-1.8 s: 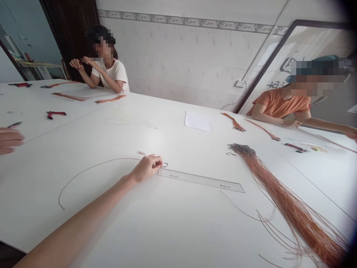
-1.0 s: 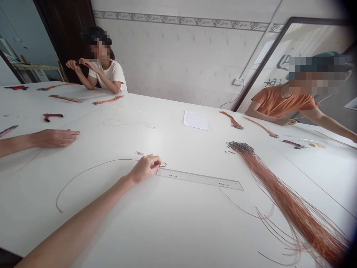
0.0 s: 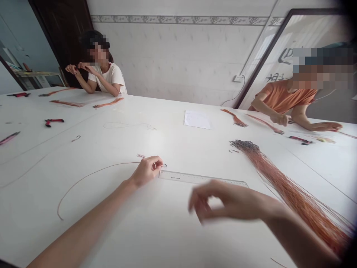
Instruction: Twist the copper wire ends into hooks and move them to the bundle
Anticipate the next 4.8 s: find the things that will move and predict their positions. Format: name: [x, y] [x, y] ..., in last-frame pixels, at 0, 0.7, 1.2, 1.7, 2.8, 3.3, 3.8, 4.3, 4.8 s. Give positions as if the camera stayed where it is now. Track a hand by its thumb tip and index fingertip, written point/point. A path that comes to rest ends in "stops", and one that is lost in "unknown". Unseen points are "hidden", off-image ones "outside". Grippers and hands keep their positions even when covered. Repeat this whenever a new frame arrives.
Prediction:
copper wire with hook: [162, 166] [165, 165] [160, 169] [161, 170] [162, 168] [165, 162] [168, 164] [170, 168] [170, 169]
left hand: [160, 165]/[161, 169] [161, 163]/[162, 166] [157, 166]/[158, 169] [160, 167]/[159, 170] [158, 167]/[159, 169] [160, 163]/[159, 165] [164, 165]/[165, 168] [166, 170]/[167, 174] [166, 170]/[166, 175]
right hand: [192, 180]/[192, 184] [169, 165]/[169, 170] [168, 169]/[168, 171] [169, 170]/[168, 172] [169, 167]/[170, 170] [172, 166]/[170, 163] [175, 165]/[172, 166] [177, 169]/[174, 172] [176, 170]/[174, 172]

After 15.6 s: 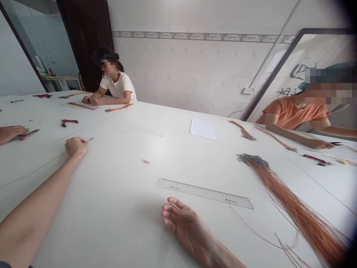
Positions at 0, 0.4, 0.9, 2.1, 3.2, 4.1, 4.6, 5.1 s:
copper wire with hook: [93, 141] [125, 139] [169, 173] [165, 177] [165, 178] [178, 185] [182, 199] [183, 208]
right hand: [173, 206]/[170, 201] [203, 223]/[194, 213] [286, 255]/[281, 249] [172, 177]/[172, 180] [172, 177]/[173, 181] [187, 190]/[189, 177] [190, 200]/[186, 201] [192, 209]/[190, 215]

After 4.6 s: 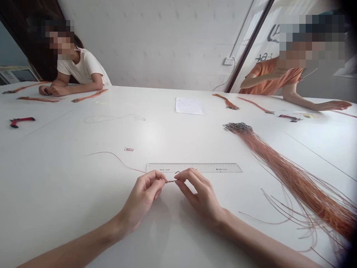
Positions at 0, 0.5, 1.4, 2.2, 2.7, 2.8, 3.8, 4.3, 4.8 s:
copper wire with hook: [170, 181] [172, 190] [172, 194] stops
left hand: [163, 179]/[163, 189] [165, 193]/[167, 196] [164, 192]/[167, 197] stops
right hand: [179, 180]/[175, 182] [181, 189]/[180, 195] [180, 191]/[180, 197] [180, 192]/[181, 197] [179, 192]/[180, 197] [179, 192]/[180, 197] [177, 193]/[179, 195] [179, 194]/[182, 198] [179, 193]/[183, 198]

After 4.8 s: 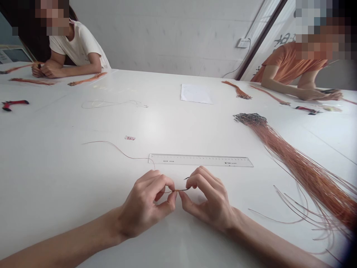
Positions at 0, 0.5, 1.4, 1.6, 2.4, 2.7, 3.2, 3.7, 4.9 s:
copper wire with hook: [178, 191] [177, 189] [176, 188] [176, 188] [176, 189] [176, 189] [176, 188] [175, 188] [185, 172]
copper wire with hook: hidden hidden hidden hidden hidden hidden hidden [16, 111] [19, 125]
left hand: [170, 188]/[172, 195] [168, 187]/[172, 193] [168, 186]/[171, 192] [168, 187]/[171, 193] [169, 186]/[171, 193] [168, 186]/[171, 193] [169, 187]/[171, 193] [170, 187]/[170, 192] [39, 138]/[40, 143]
right hand: [185, 188]/[189, 193] [186, 188]/[189, 193] [184, 186]/[189, 193] [184, 186]/[189, 193] [184, 187]/[189, 194] [184, 187]/[189, 194] [184, 187]/[189, 194] [187, 188]/[181, 193] [188, 167]/[186, 169]

